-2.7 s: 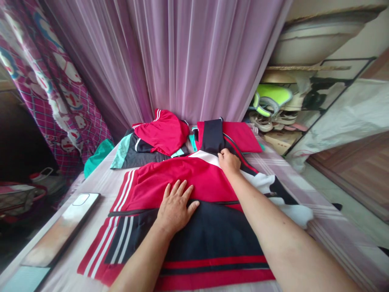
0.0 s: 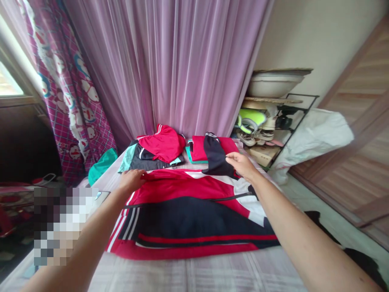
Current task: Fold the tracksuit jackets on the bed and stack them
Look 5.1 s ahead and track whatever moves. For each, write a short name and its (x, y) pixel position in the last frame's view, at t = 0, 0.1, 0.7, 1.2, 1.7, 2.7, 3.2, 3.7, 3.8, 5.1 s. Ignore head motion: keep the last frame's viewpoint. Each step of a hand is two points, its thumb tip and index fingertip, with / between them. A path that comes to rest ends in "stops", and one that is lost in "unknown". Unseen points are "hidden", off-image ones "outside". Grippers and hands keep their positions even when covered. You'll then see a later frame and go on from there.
red, navy and white tracksuit jacket: (190, 208) (190, 211) (190, 215) (190, 213) (187, 211) (192, 215) (196, 216) (198, 214) (197, 214) (190, 210)
left hand: (144, 180)/(146, 177) (140, 183)/(143, 181) (138, 207)/(140, 202) (147, 189)/(144, 190) (138, 187)/(139, 185) (160, 188)/(158, 171) (186, 223)/(193, 204) (189, 221)/(191, 222) (181, 225)/(185, 222) (166, 214)/(168, 207)
right hand: (225, 159)/(225, 159) (228, 167)/(227, 167) (231, 181)/(231, 182) (233, 175)/(233, 171) (233, 177)/(233, 176) (194, 209)/(182, 198) (231, 203)/(214, 197) (240, 194)/(232, 194) (239, 192)/(233, 192) (203, 205)/(207, 205)

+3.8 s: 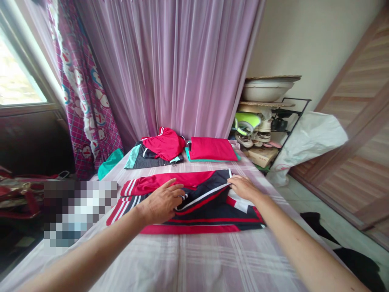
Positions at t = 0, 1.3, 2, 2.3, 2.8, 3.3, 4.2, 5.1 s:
red, navy and white tracksuit jacket: (190, 201) (185, 198) (185, 199) (184, 199) (185, 201) (179, 199) (183, 199) (183, 199)
left hand: (176, 209)/(180, 207) (165, 202)/(167, 197) (166, 195)/(164, 193) (162, 186)/(162, 179) (159, 176)/(160, 172) (203, 194)/(204, 195) (171, 187)/(168, 178) (170, 185)/(169, 178)
right hand: (231, 186)/(226, 186) (197, 195)/(201, 196) (209, 190)/(205, 192) (202, 178)/(198, 180) (218, 172)/(216, 174) (215, 170)/(215, 170) (189, 185)/(190, 179) (203, 178)/(205, 174)

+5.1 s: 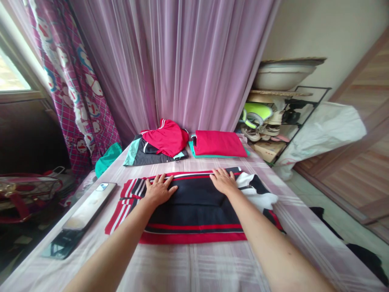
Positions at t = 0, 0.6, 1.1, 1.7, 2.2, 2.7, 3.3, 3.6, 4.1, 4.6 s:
left hand: (175, 184)/(172, 176) (149, 181)/(142, 180) (149, 172)/(150, 167) (173, 189)/(171, 178) (223, 203)/(215, 194) (217, 201)/(218, 200) (223, 206)/(224, 203) (193, 191)/(193, 183) (153, 194)/(161, 190) (158, 206)/(160, 196)
right hand: (210, 175)/(211, 170) (229, 165)/(234, 168) (223, 162)/(224, 155) (214, 188)/(216, 180) (247, 190)/(241, 184) (236, 170)/(234, 164) (232, 166)/(229, 163) (212, 188)/(210, 178) (210, 206)/(205, 202) (217, 205)/(214, 206)

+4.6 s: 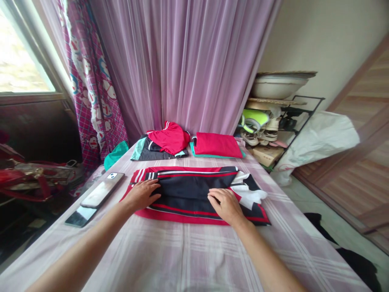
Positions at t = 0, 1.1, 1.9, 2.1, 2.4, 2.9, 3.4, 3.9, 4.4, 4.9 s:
left hand: (160, 194)/(161, 187) (174, 184)/(170, 174) (165, 205)/(166, 196) (164, 204)/(166, 198) stops
right hand: (210, 195)/(208, 196) (197, 183)/(197, 174) (218, 199)/(217, 192) (220, 202)/(218, 194) stops

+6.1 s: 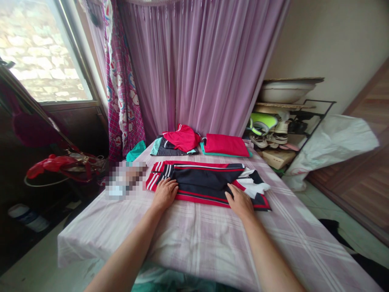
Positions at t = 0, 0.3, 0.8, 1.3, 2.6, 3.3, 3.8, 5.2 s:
left hand: (178, 187)/(180, 185) (178, 187)/(180, 185) (178, 187)/(180, 185) (176, 184)/(178, 180) (149, 179)/(147, 176) (147, 181)/(146, 177) (170, 187)/(173, 182) (161, 182)/(164, 178)
right hand: (228, 192)/(226, 184) (228, 192)/(226, 185) (228, 192)/(226, 184) (228, 189)/(227, 182) (249, 194)/(249, 196) (249, 196)/(249, 193) (224, 195)/(224, 186) (166, 167)/(168, 162)

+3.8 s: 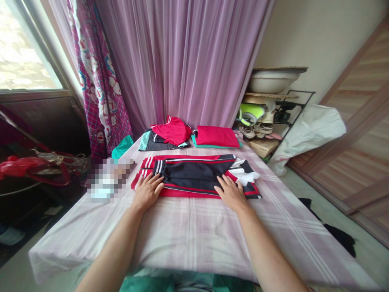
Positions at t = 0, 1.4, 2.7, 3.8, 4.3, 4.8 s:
red, navy and white tracksuit jacket: (193, 176) (193, 176) (200, 165) (216, 174) (215, 176) (216, 179)
left hand: (161, 183)/(164, 178) (152, 178)/(154, 174) (141, 186)/(135, 191) (210, 182)/(210, 181) (198, 171)/(195, 162) (183, 156)/(182, 154)
right hand: (217, 186)/(217, 178) (156, 163)/(157, 157) (152, 162)/(148, 162) (201, 153)/(196, 151) (204, 156)/(198, 154) (203, 160)/(202, 155)

